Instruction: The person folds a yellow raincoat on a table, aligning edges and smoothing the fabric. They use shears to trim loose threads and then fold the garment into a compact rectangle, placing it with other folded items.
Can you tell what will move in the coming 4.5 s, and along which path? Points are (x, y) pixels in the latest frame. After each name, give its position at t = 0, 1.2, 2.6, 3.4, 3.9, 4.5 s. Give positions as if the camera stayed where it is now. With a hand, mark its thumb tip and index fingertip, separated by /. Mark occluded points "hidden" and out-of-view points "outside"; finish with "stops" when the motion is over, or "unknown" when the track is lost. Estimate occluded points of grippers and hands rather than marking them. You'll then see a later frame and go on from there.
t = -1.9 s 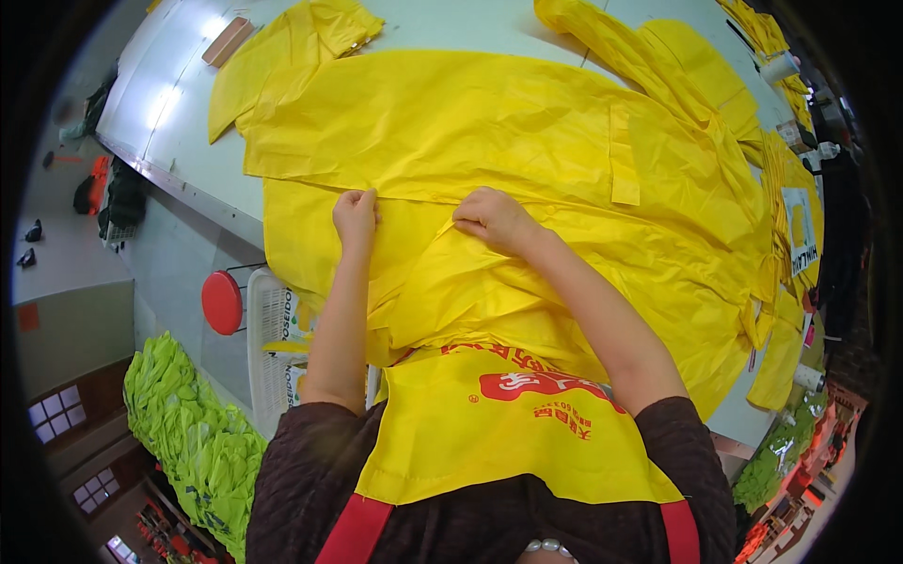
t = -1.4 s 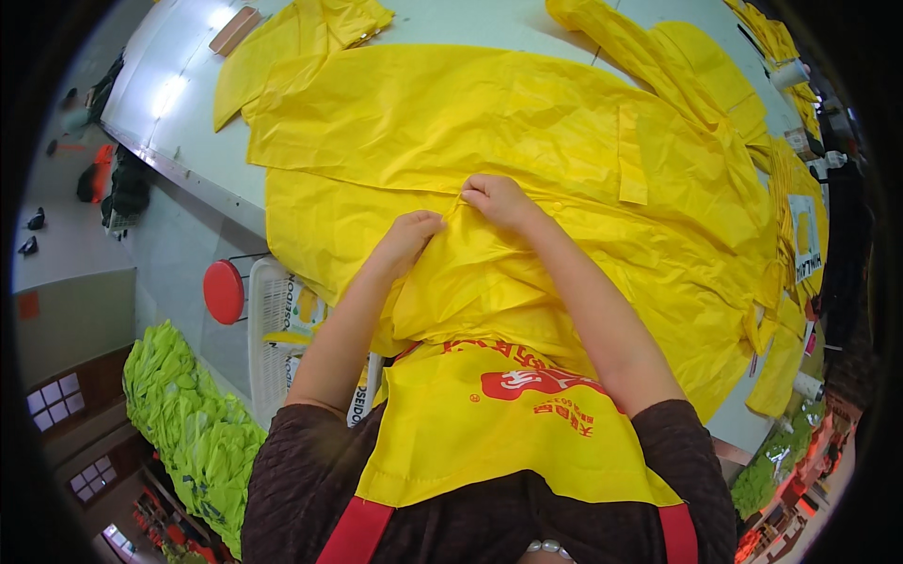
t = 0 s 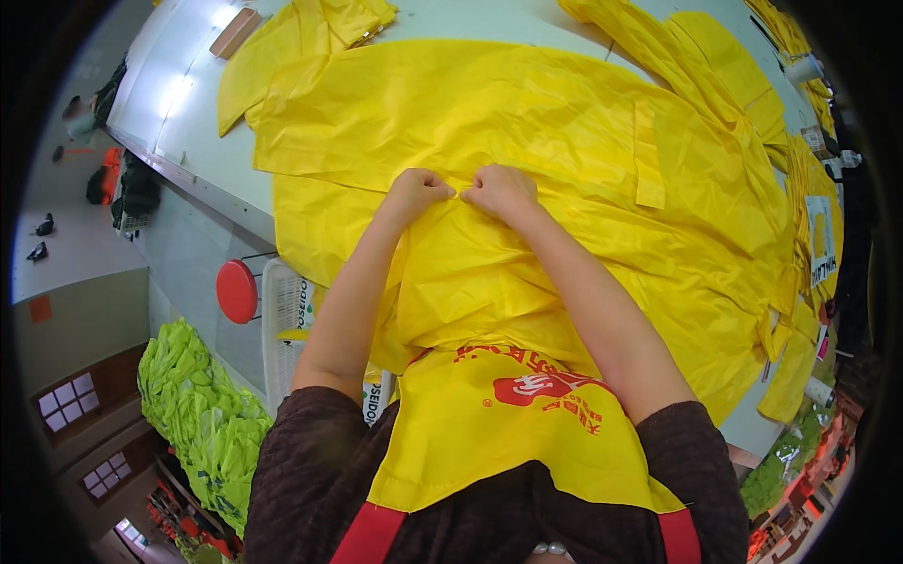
yellow raincoat: (522, 190) (575, 219) (631, 226) (521, 189) (560, 92) (561, 176)
left hand: (451, 192)/(441, 194) (639, 388)/(650, 365) unknown
right hand: (469, 195)/(480, 191) (640, 409)/(648, 366) (736, 478)/(754, 433) (700, 423)/(692, 403) (838, 411)/(831, 395) (716, 405)/(734, 400)

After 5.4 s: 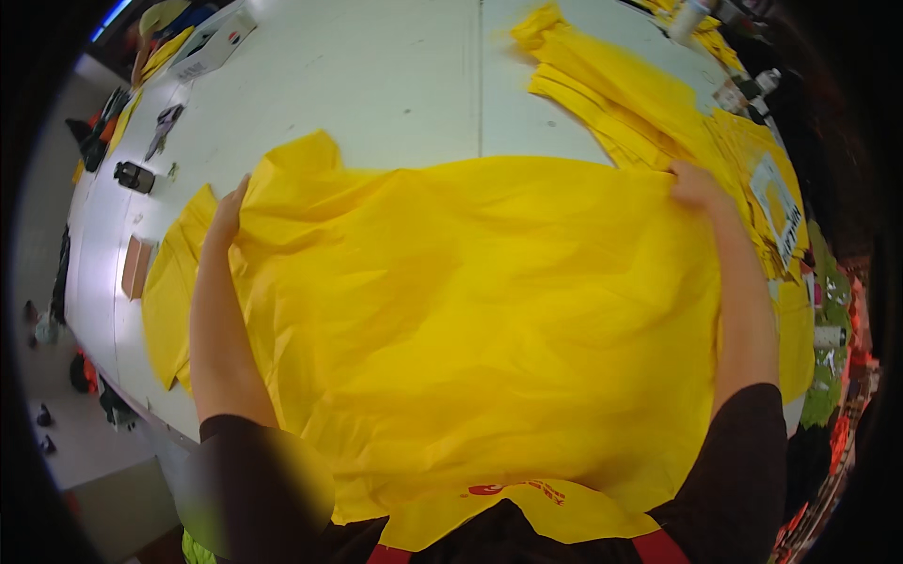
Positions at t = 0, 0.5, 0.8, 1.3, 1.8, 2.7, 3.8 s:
yellow raincoat: (487, 324) (476, 313) (456, 310) (456, 304) (505, 335) (578, 343) (601, 382)
left hand: (244, 185)/(246, 190) (212, 164)/(228, 162) (50, 320)/(56, 284) unknown
right hand: (680, 186)/(675, 173) (720, 221)/(724, 203) (762, 223)/(769, 214) (765, 212)/(766, 200) (647, 310)/(673, 271) (721, 393)/(744, 386) (753, 536)/(758, 529)

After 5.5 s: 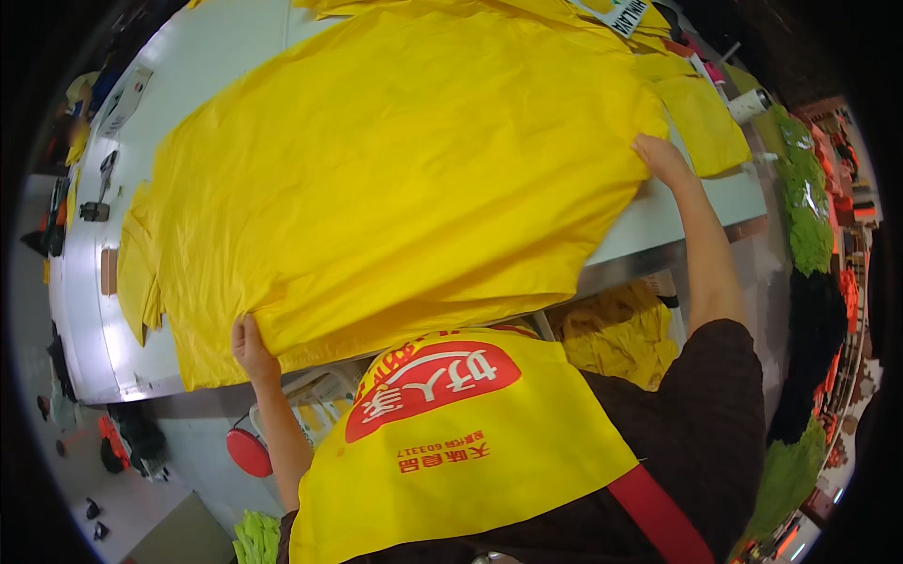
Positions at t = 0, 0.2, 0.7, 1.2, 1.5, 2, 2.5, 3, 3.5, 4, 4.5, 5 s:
yellow raincoat: (409, 183) (377, 196) (360, 206) (361, 214) (337, 221) (348, 225) (314, 192) (353, 165) (367, 182) (385, 179) (393, 136) (407, 164)
left hand: (247, 317)/(254, 312) (250, 317)/(272, 309) (275, 284)/(271, 281) (322, 337)/(307, 311) (242, 365)/(231, 375) (240, 386)/(240, 386) (146, 310)/(140, 315) (251, 253)/(227, 244) (250, 289)/(232, 281) (410, 102)/(394, 75) (425, 96)/(400, 66) (239, 202)/(237, 200)
right hand: (641, 142)/(643, 140) (587, 183)/(592, 151) (560, 229)/(562, 193) (531, 290)/(521, 249) (601, 294)/(572, 273) (617, 298)/(596, 282) (559, 103)/(560, 100) (533, 143)/(548, 117) (534, 139)/(544, 116) (394, 24)/(396, 17) outside (484, 96)/(479, 80)

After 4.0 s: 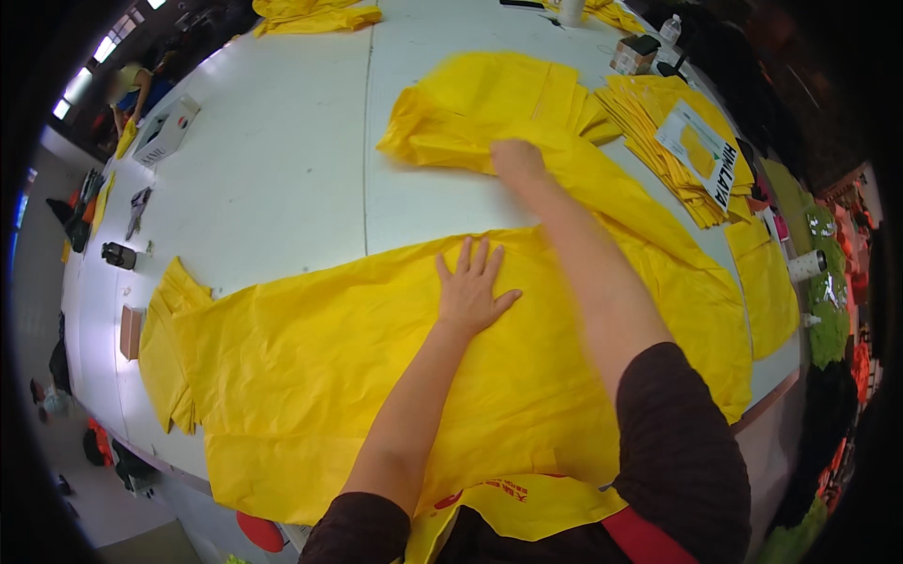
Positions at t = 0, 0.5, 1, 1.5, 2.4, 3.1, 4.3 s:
yellow raincoat: (473, 367) (507, 362) (508, 373) (457, 375) (465, 369) (461, 358) (399, 441)
left hand: (514, 289)/(498, 247) (531, 283)/(505, 233) (301, 360)/(295, 348) (377, 334)/(362, 334) (320, 302)/(320, 307) (299, 295)/(289, 269) (314, 490)/(309, 481)
right hand: (493, 156)/(493, 143) (764, 57)/(747, 42) (601, 311)/(598, 288) (692, 248)/(686, 254) (543, 305)/(554, 259) (586, 219)/(590, 192) (614, 435)/(603, 414)

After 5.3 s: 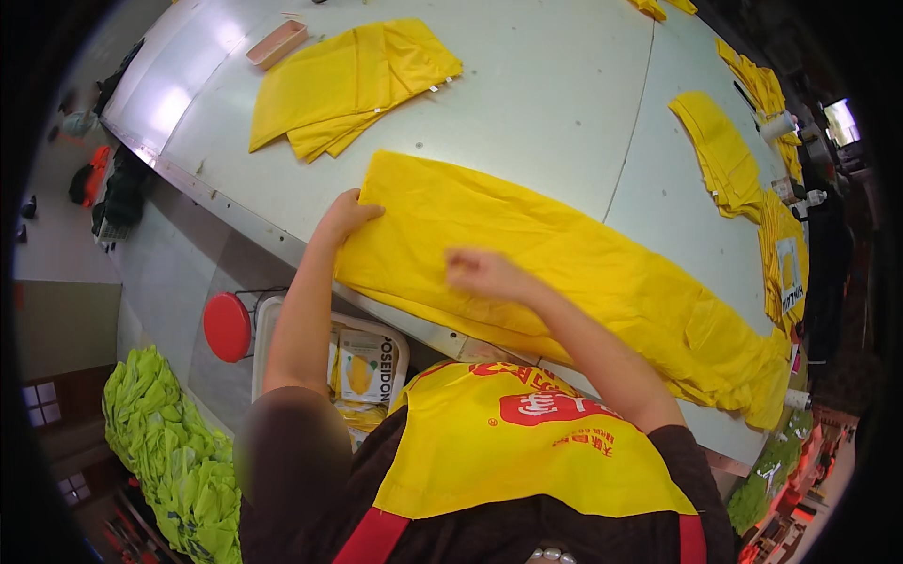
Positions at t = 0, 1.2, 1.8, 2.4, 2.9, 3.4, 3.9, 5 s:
yellow raincoat: (550, 275) (615, 305) (669, 329) (615, 291) (570, 279) (590, 288) (604, 289) (604, 288)
small red thread shears: hidden hidden hidden hidden (669, 368) (762, 386) stops
left hand: (382, 210)/(374, 200) (483, 260)/(466, 233) (560, 398)/(569, 392) (490, 270)/(489, 249) (477, 267)/(474, 246) (481, 270)/(478, 248) (504, 275)/(501, 251) (506, 277)/(502, 252)
right hand: (449, 281)/(445, 259) (554, 248)/(547, 242) (484, 229)/(479, 221) (695, 331)/(693, 301) (666, 373)/(671, 366) (681, 330)/(662, 328) (701, 328)/(702, 330) (695, 324)/(681, 323)

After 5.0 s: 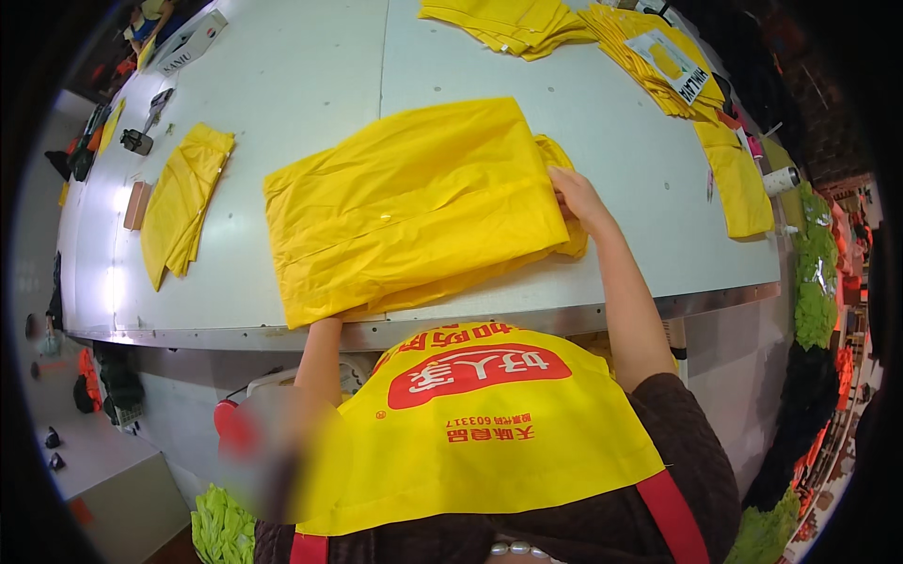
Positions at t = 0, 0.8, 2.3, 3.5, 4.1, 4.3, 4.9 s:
yellow raincoat: (420, 211) (427, 215) (515, 217) (459, 229) (454, 259) stops
left hand: (341, 261)/(327, 245) (387, 274)/(379, 250) (523, 220)/(507, 173) (422, 272)/(426, 253) (447, 325)/(455, 308) (448, 317)/(446, 307) (459, 288)/(464, 271)
right hand: (550, 175)/(541, 186) (528, 167)/(546, 133) (472, 209)/(447, 204) (508, 272)/(501, 286) (446, 188)/(474, 174) (463, 188)/(477, 207) (454, 306)/(449, 231)

